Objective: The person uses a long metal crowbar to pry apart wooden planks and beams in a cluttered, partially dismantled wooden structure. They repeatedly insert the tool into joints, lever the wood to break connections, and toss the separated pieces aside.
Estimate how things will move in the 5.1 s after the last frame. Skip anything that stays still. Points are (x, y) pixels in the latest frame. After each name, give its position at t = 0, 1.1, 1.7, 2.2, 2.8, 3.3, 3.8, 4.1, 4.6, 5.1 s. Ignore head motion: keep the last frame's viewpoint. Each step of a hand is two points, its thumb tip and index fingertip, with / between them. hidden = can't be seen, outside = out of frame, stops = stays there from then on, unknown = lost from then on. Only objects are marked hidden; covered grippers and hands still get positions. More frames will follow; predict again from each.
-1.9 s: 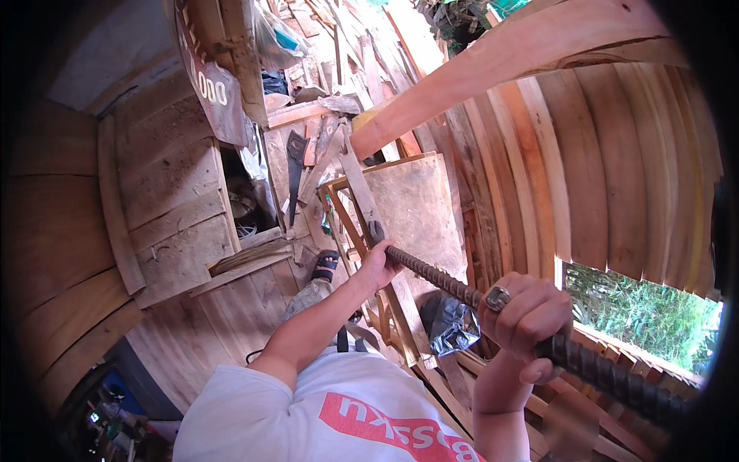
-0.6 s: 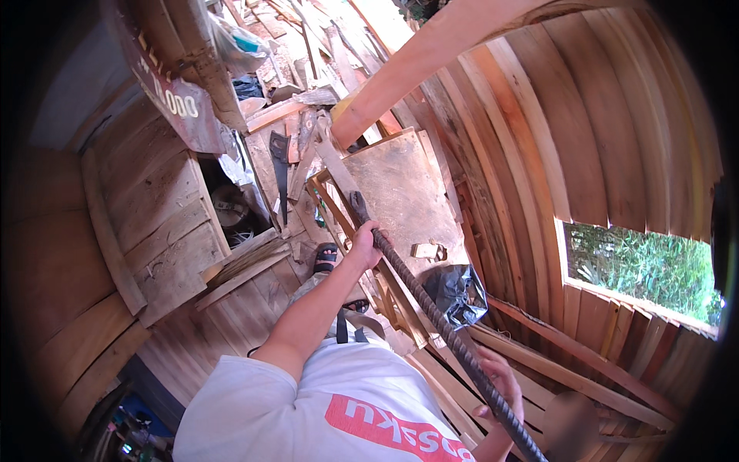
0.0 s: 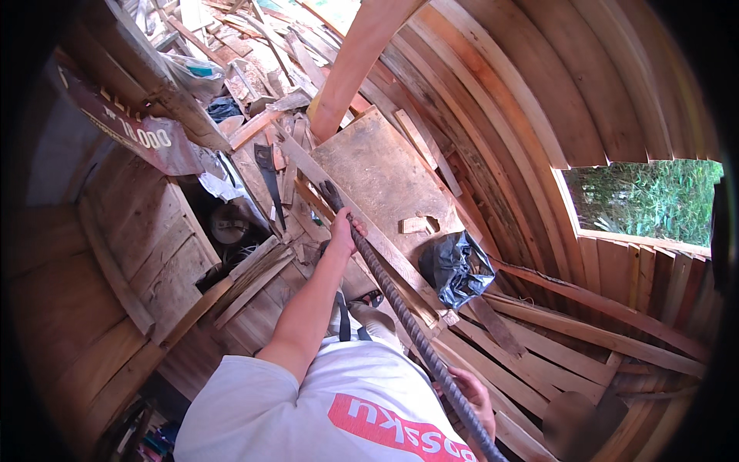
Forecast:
long ribbed metal crowbar: (404, 318) (407, 276) (408, 288) (408, 286) (410, 291) (405, 296) (401, 303) (396, 301) (397, 291) (385, 285)
narrow wooden slat: (363, 226) (361, 217) (362, 220) (358, 219) (352, 220) (350, 224) (342, 223) (333, 223) (330, 217) (320, 217)
left hand: (350, 206)/(350, 216) (324, 160)/(304, 141) (311, 147)/(295, 128) (302, 142)/(290, 119) (301, 144)/(295, 123) (302, 145)/(295, 124) (302, 145)/(297, 124) (296, 146)/(292, 125) (300, 143)/(293, 123) (300, 142)/(284, 120)
right hand: (453, 396)/(453, 369) (491, 410)/(502, 379) (482, 407)/(493, 384) (489, 393)/(506, 386) (491, 393)/(509, 389) (487, 389)/(503, 385) (479, 394)/(487, 390) (474, 380)/(485, 376) (464, 355)/(470, 351) (447, 345)/(453, 345)

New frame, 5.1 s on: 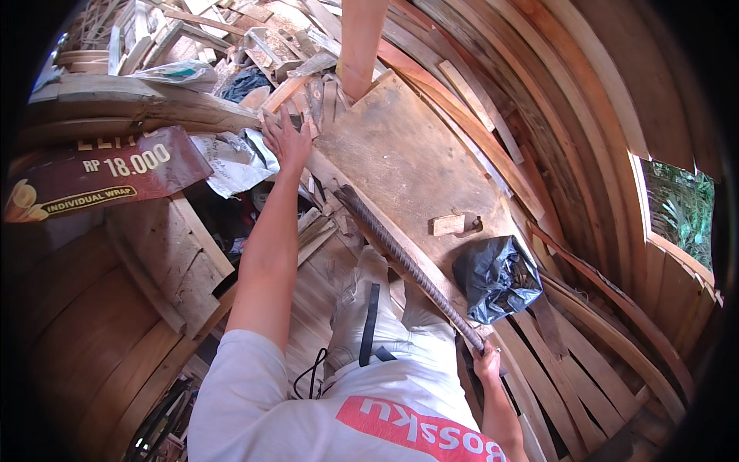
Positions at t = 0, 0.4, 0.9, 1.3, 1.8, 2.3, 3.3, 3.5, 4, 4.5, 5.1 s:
long ribbed metal crowbar: (420, 275) (417, 271) (426, 296) (400, 339) (408, 356) (469, 409) (512, 434) (507, 433) (501, 421) (490, 406) (485, 409)
narrow wooden slat: (352, 194) (348, 185) (380, 212) (378, 211) (378, 211) (380, 211) (359, 175) (357, 173) (356, 173) (354, 179) (352, 182)
left hand: (305, 125)/(281, 104) (326, 188)/(340, 180) (346, 163)/(346, 160) (504, 296)/(503, 287) (460, 226)/(460, 219) (424, 276)/(445, 266) (376, 226)/(392, 222) (377, 226)/(393, 221) (376, 226)/(392, 223) (408, 224)/(404, 198) (402, 223)/(405, 198)
right hand: (475, 351)/(482, 351) (471, 347)/(479, 347) (470, 377)/(477, 379) (428, 414)/(434, 417) (440, 421)/(446, 423) outside outside outside outside outside outside

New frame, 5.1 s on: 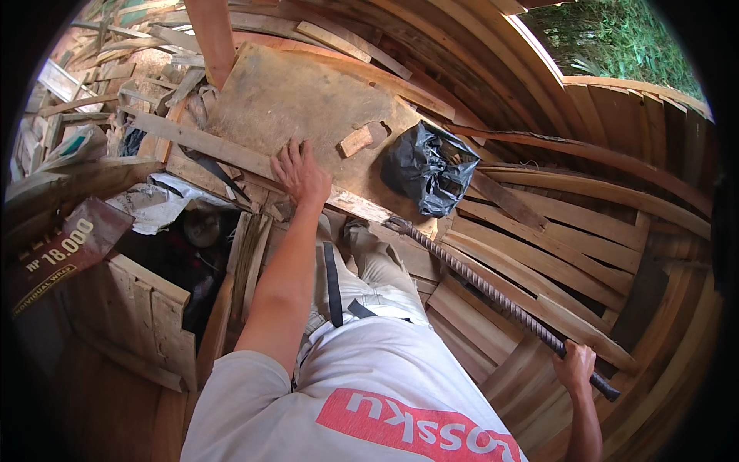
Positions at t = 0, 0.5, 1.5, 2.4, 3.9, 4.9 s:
long ribbed metal crowbar: (500, 299) (496, 290) (474, 284) (471, 283) (454, 274) (450, 264)
narrow wooden slat: (261, 165) (254, 174) (250, 176) (251, 176) (261, 178) (266, 174)
left hand: (316, 166)/(306, 142) (309, 163)/(290, 141) (305, 166)/(295, 141) (301, 168)/(292, 142) (297, 168)/(290, 141) (380, 232)/(389, 221)
right hand: (558, 356)/(568, 356) (553, 337)/(559, 335) (532, 328)/(539, 326) (531, 324)/(538, 323) (512, 304)/(516, 298) (501, 293)/(503, 290)

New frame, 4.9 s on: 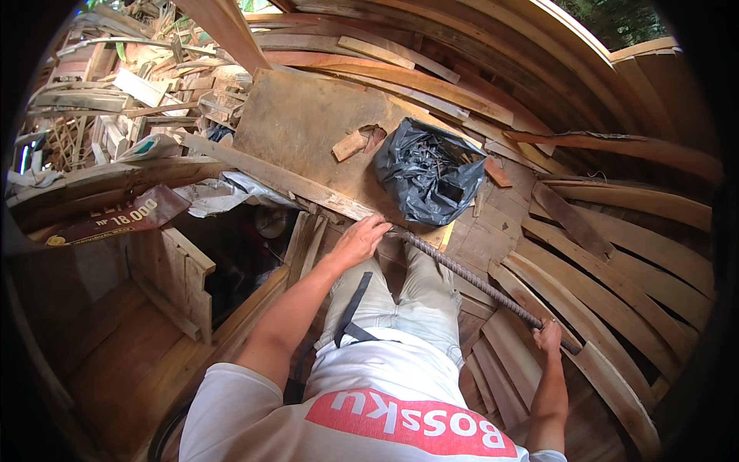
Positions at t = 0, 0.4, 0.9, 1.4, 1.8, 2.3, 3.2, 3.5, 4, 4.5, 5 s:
long ribbed metal crowbar: (485, 286) (489, 293) (502, 325) (508, 349) (507, 325) (496, 285) (484, 297) (479, 287) (480, 276) (470, 301) (459, 305)
narrow wooden slat: (284, 181) (284, 181) (284, 181) (284, 181) (284, 181) (284, 181) (295, 178) (323, 169) (421, 101) (455, 97) (455, 97)
left hand: (378, 236)/(389, 227) (379, 224)/(387, 220) (419, 206)/(417, 199) (385, 317)/(398, 301) unknown
right hand: (537, 331)/(541, 328) (542, 348)/(548, 347) (545, 390)/(550, 391) (525, 407)/(531, 406) (511, 341)/(519, 339) (498, 306)/(503, 310) (488, 334)/(488, 335) (480, 322)/(479, 321) (477, 305)/(477, 307) (464, 312)/(460, 314) (452, 318)/(446, 320)

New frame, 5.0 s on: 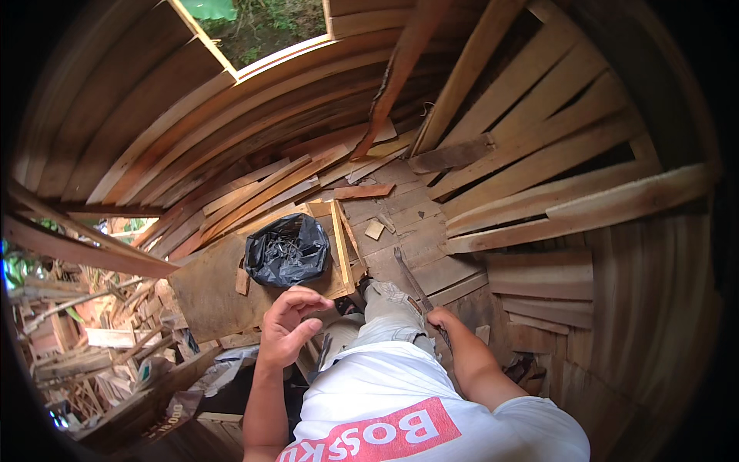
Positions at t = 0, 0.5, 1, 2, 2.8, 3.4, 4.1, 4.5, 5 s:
long ribbed metal crowbar: (426, 304) (417, 336) (410, 390) (402, 402) (422, 396) (425, 397) (454, 368) (470, 350) (480, 352)
thick wooden beam with attached plank: (583, 214) (583, 214) (583, 214) (583, 214) (583, 214) (583, 214) (583, 214) (629, 198) (633, 187)
left hand: (321, 320)/(323, 313) outside outside (329, 319)/(325, 315) (392, 336)/(386, 322) (414, 321)/(409, 310) (597, 219)/(603, 191) (672, 203)/(677, 153) (674, 186)/(676, 137)
right hand: (430, 318)/(430, 323) (415, 349)/(413, 354) (403, 394)/(402, 397) (392, 406)/(390, 407) (410, 402)/(409, 403) (415, 402)/(413, 404) (455, 372)/(451, 375) (461, 361)/(457, 365) (469, 363)/(469, 366)

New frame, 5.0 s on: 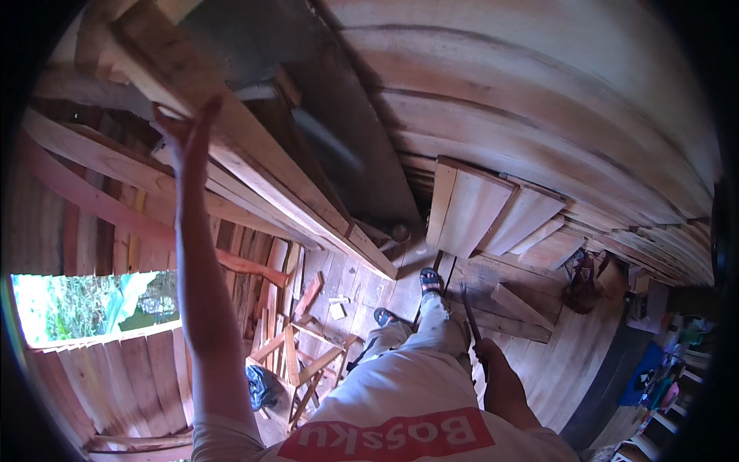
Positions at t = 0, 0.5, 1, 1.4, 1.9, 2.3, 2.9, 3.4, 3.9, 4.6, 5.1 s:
long ribbed metal crowbar: (476, 333) (489, 318) (473, 296) (456, 290) (432, 292) (412, 294) (401, 282) (340, 313) (210, 351) (202, 446) (221, 454)
thick wooden beam with attached plank: (256, 156) (232, 308) (234, 374) (241, 404) (240, 438) (246, 452) outside outside outside outside outside
left hand: (217, 100)/(164, 103) (110, 363)/(109, 321) (159, 453)/(150, 423) (192, 453)/(183, 459) outside outside outside outside outside outside outside
right hand: (470, 352)/(474, 354) (489, 331)/(489, 331) (480, 305)/(484, 309) (469, 299)/(474, 302) (455, 302)/(462, 297) (433, 298)/(440, 290) (421, 280)/(424, 272) (377, 291)/(375, 284) (281, 341)/(281, 334) (165, 439)/(167, 436) (211, 453)/(204, 450)

